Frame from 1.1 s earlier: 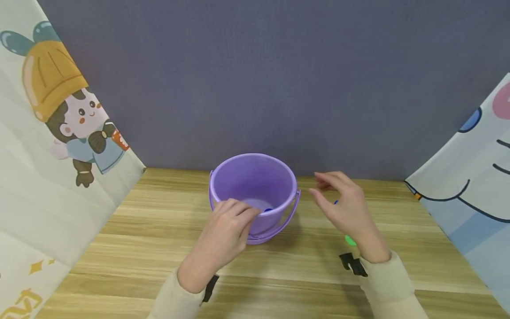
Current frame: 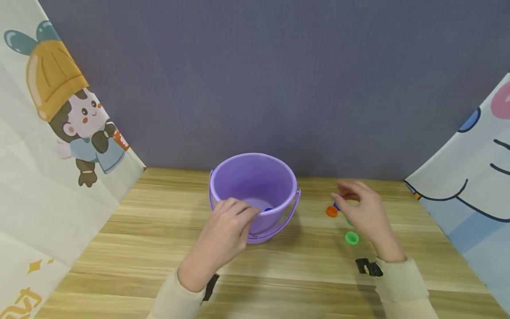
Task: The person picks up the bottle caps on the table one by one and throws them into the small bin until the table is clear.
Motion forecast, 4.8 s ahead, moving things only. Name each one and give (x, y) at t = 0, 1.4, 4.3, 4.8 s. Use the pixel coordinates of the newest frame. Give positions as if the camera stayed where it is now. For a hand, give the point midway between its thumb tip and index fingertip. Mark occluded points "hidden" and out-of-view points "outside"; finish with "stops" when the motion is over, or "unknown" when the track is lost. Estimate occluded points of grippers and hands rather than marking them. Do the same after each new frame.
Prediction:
left hand: (260, 217) (269, 207) (260, 214) (260, 213)
right hand: (338, 190) (357, 187) (355, 216) (354, 219)

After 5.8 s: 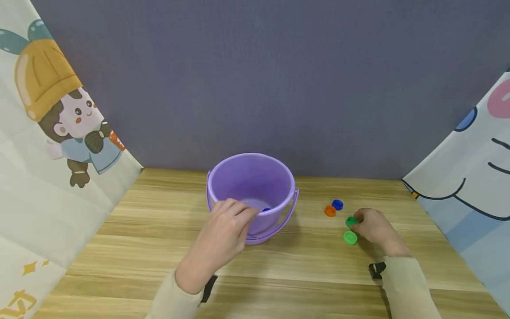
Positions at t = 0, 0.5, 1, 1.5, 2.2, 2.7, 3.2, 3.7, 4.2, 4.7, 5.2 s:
dark green bottle cap: (351, 222) (351, 206) (351, 206) (350, 205) (349, 208) (345, 213) (341, 209) (339, 206) (337, 204) (334, 203) (327, 203)
left hand: (258, 217) (267, 203) (267, 203) (266, 203) (262, 210) (256, 219) stops
right hand: (357, 223) (357, 207) (356, 207) (355, 207) (353, 210) (350, 216) (345, 212) (344, 209) (341, 207) (338, 205) (332, 206)

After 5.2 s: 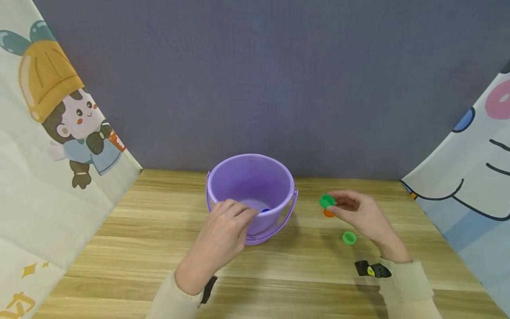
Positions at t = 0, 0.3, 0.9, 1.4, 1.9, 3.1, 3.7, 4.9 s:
dark green bottle cap: (327, 201) (324, 198) (319, 192) (311, 187) (300, 184) (282, 180) hidden hidden
right hand: (332, 204) (329, 201) (323, 195) (315, 189) (303, 187) (286, 183) (294, 182) (312, 203)

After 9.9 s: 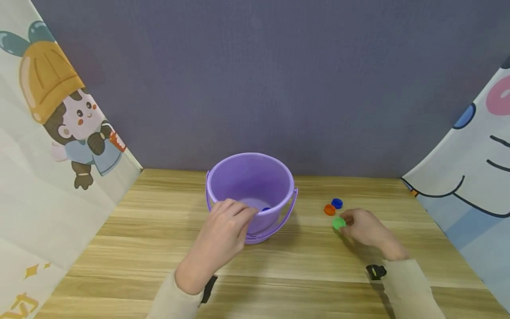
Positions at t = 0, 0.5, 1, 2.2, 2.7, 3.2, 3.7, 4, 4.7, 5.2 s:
light green bottle cap: (339, 223) (336, 219) (329, 216) (326, 208) (328, 206) (328, 205) (326, 202) (323, 197) (315, 186) (302, 185)
right hand: (343, 226) (339, 222) (333, 218) (330, 211) (332, 208) (332, 209) (330, 206) (327, 201) (319, 190) (306, 188)

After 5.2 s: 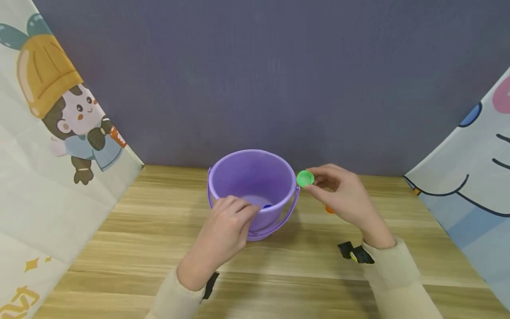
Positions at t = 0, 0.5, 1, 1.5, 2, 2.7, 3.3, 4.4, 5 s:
light green bottle cap: (305, 179) (293, 176) (288, 163) (285, 161) hidden hidden hidden hidden hidden
left hand: (260, 213) (261, 213) (267, 206) (267, 206) (268, 206) (268, 206) (259, 216) (249, 223) (251, 223)
right hand: (309, 182) (296, 179) (291, 166) (288, 163) (292, 162) (300, 164) (307, 175) (320, 193) (327, 196)

